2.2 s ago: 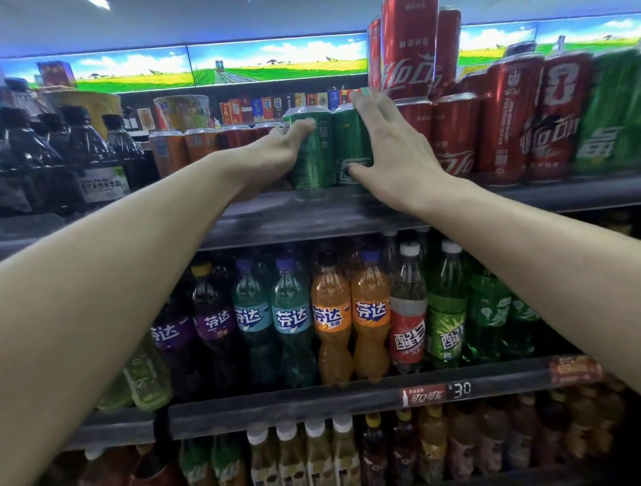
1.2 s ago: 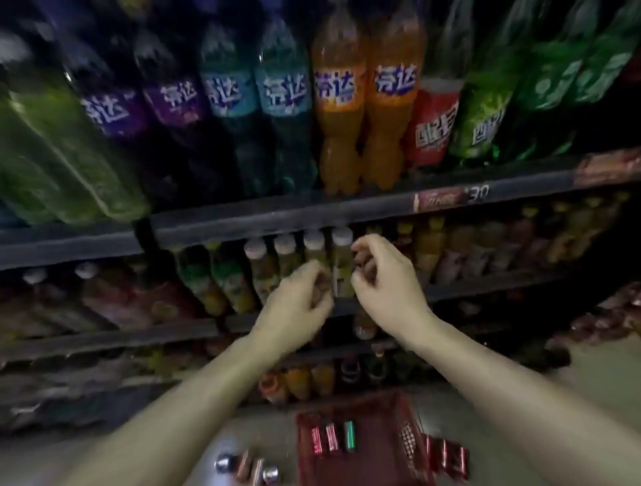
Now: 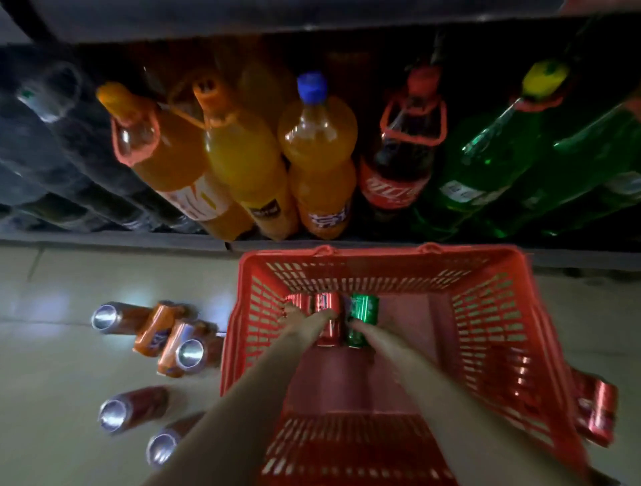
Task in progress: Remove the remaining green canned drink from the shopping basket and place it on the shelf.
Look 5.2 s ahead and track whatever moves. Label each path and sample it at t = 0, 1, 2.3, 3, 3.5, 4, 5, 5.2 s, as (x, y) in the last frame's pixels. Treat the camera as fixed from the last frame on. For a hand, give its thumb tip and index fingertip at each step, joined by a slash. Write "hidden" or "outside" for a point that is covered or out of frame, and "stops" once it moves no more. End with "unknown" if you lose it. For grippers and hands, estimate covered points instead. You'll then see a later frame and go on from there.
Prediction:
green soda can: (363, 319) (378, 311) hidden hidden hidden hidden hidden hidden
red cola can: (296, 307) (335, 317) hidden hidden hidden hidden hidden hidden
red cola can: (327, 319) (358, 315) hidden hidden hidden hidden hidden hidden
left hand: (339, 309)/(295, 307) (346, 312)/(337, 305) unknown
right hand: (339, 322)/(352, 318) (365, 314)/(357, 311) unknown

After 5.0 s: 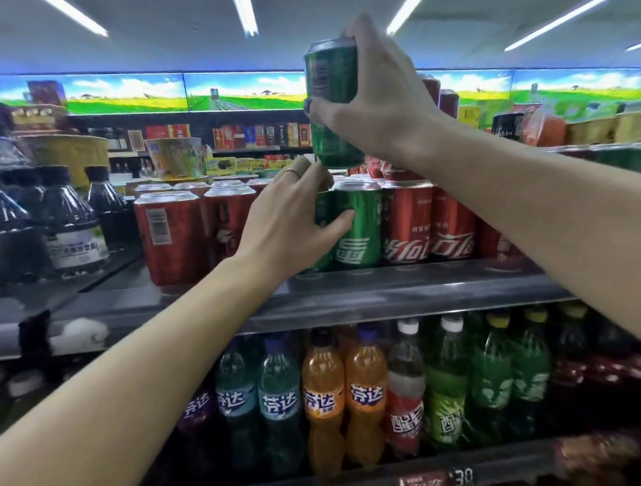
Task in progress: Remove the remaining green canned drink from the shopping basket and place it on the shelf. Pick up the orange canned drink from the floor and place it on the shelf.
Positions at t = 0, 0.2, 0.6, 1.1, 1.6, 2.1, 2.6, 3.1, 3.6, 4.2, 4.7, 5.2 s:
green soda can: (335, 100) (331, 107) (347, 127) (356, 130) (353, 132) (353, 132) (353, 132) (353, 132) (353, 132) (353, 132) (353, 132) hidden
red cola can: (172, 240) (172, 240) (172, 240) (172, 240) (172, 240) (172, 240) (172, 240) (167, 242) (192, 225) (214, 217) (200, 225) hidden
red cola can: (230, 222) (230, 222) (230, 222) (230, 222) (230, 222) (230, 222) (226, 224) (221, 226) (247, 204) (268, 198) (256, 199) hidden
left hand: (352, 209)/(325, 189) (352, 213)/(318, 186) (361, 214)/(329, 151) (371, 199)/(328, 127) (369, 194)/(351, 134) (370, 194)/(350, 135) (319, 186)/(302, 131) (197, 229)/(152, 207) (211, 240)/(201, 236) (228, 229)/(208, 235) (207, 238)/(196, 240) outside/(189, 475)
right hand: (310, 102)/(342, 54) (306, 110)/(337, 53) (321, 124)/(365, 71) (339, 84)/(358, 67) (369, 50)/(357, 58) (397, 94)/(393, 78) (361, 110)/(353, 74) (217, 229)/(193, 192) (215, 242)/(218, 243) (227, 241)/(258, 216) (216, 236)/(227, 227) (214, 432)/(201, 410)

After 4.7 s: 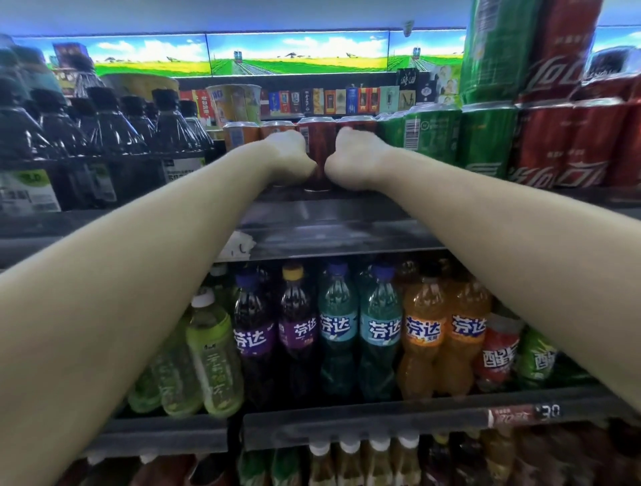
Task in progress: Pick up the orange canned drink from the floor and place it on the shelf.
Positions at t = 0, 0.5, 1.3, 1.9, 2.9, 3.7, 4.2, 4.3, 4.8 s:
left hand: (315, 168)/(301, 171) (331, 384)/(330, 375) outside outside outside outside outside outside outside
right hand: (333, 161)/(336, 157) (370, 331)/(356, 312) outside outside outside outside outside outside outside

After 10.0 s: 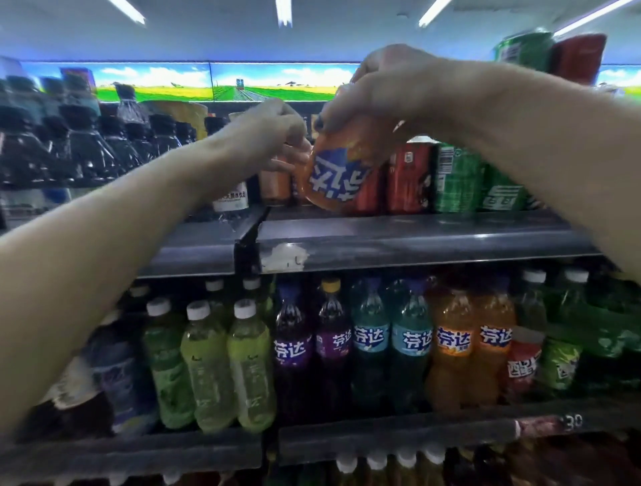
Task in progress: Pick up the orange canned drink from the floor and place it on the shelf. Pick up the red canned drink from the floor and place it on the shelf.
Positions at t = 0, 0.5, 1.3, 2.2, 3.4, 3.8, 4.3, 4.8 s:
orange Fanta can: (343, 165) (302, 182) (310, 177) (312, 159) (312, 159) (312, 159) hidden hidden
red cola can: (368, 192) (368, 192) (368, 192) (377, 182) (358, 172) (360, 175) hidden hidden
red cola can: (409, 177) (409, 177) (409, 177) (410, 170) (400, 165) (395, 176) hidden hidden
left hand: (300, 142)/(307, 139) (321, 200)/(310, 187) (319, 185)/(294, 179) (376, 162)/(382, 130) (367, 185)/(325, 148) (374, 186)/(334, 146) (452, 448)/(452, 422) outside
right hand: (317, 128)/(338, 117) (282, 146)/(302, 121) (344, 199)/(351, 185) (395, 198)/(425, 150) (393, 192)/(389, 177) (410, 177)/(403, 168) (480, 383)/(470, 373) outside

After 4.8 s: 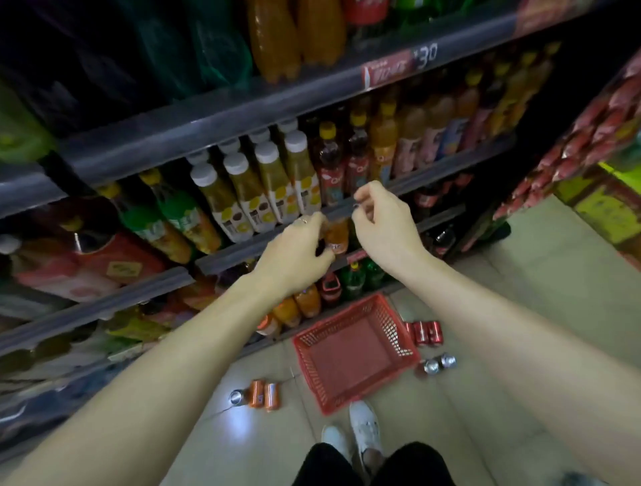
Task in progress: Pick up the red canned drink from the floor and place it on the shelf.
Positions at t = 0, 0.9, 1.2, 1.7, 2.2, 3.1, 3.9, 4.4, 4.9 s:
red cola can: (430, 368) (430, 368) (430, 368) (430, 368) (433, 359) (438, 344) (440, 337) (444, 333) (480, 283)
red cola can: (446, 361) (446, 361) (446, 361) (446, 361) (443, 359) (457, 342) (452, 333) (459, 329) (508, 279)
red cola can: (435, 333) (435, 333) (435, 333) (435, 333) (435, 333) (435, 333) (440, 321) (447, 317) (492, 258)
left hand: (332, 245)/(327, 230) (449, 331)/(442, 314) (479, 344)/(472, 333) (441, 362)/(444, 348) (428, 367)/(432, 357) (443, 338)/(438, 333) (449, 324)/(443, 328) (451, 321)/(445, 322) (491, 266)/(483, 265)
right hand: (358, 206)/(356, 200) (506, 318)/(505, 321) (531, 343)/(527, 344) (461, 365)/(463, 343) (441, 366)/(442, 352) (455, 334)/(451, 334) (447, 323)/(441, 328) (455, 321)/(449, 320) (505, 267)/(497, 258)

